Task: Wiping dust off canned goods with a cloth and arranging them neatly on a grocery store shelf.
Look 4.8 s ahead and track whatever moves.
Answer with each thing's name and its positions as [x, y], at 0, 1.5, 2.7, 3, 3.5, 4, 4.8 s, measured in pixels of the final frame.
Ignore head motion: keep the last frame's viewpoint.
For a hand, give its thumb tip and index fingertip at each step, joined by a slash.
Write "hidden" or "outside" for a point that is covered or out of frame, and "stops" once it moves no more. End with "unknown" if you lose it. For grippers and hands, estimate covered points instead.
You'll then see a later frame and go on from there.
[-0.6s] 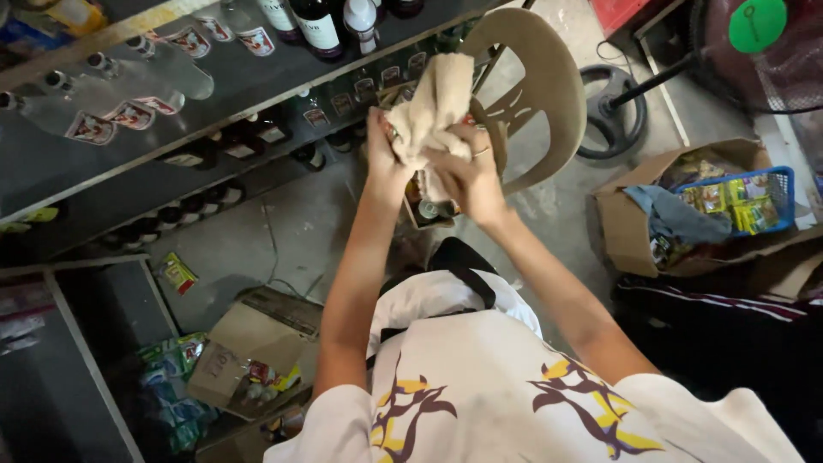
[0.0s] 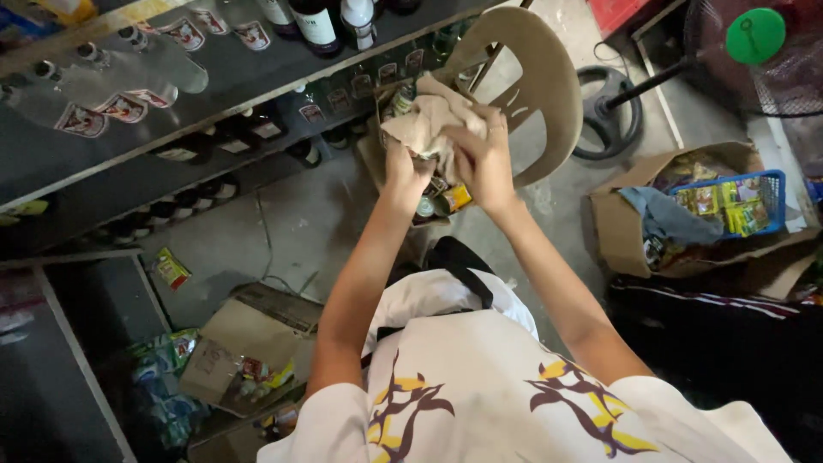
beige cloth: [435, 123] [450, 133] [432, 73] [434, 104] [429, 109] [419, 100] [434, 93]
green-labeled food can: hidden [415, 153] [433, 136] [413, 136] [411, 141] [409, 143] [416, 150]
left hand: [398, 115]/[417, 106] [384, 122]/[410, 118] [402, 111]/[438, 112] [399, 109]/[408, 102] [390, 112]/[408, 110] [383, 112]/[397, 109] [395, 118]/[420, 129]
right hand: [458, 147]/[446, 129] [472, 157]/[446, 139] [461, 81]/[455, 53] [429, 124]/[439, 76] [419, 134]/[427, 89] [426, 127]/[438, 87] [439, 111]/[454, 78]

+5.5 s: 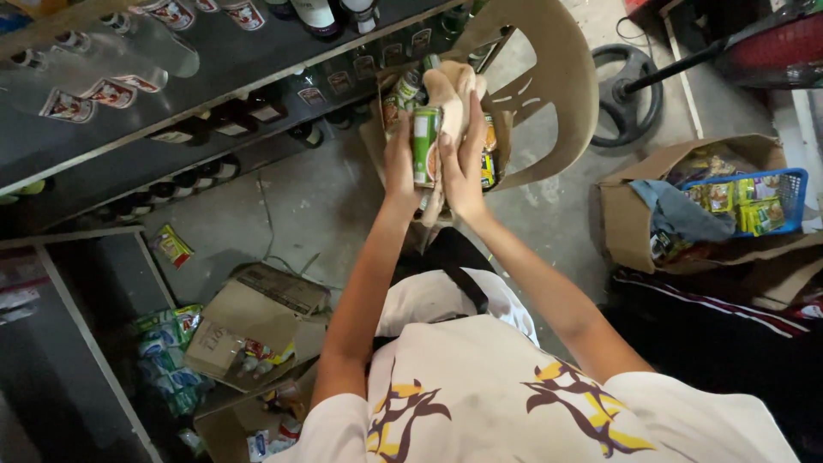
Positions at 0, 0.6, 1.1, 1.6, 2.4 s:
beige cloth: [449, 109] [446, 101] [437, 127] [447, 177] [447, 177]
green-labeled food can: [427, 147] [428, 146] [452, 172] [423, 140] outside
left hand: [403, 120]/[424, 115] [402, 110]/[427, 126] [440, 139]/[459, 152] [423, 126]/[425, 122] outside
right hand: [446, 133]/[475, 95] [457, 126]/[468, 94] [463, 112]/[462, 109] [447, 134]/[442, 127] outside

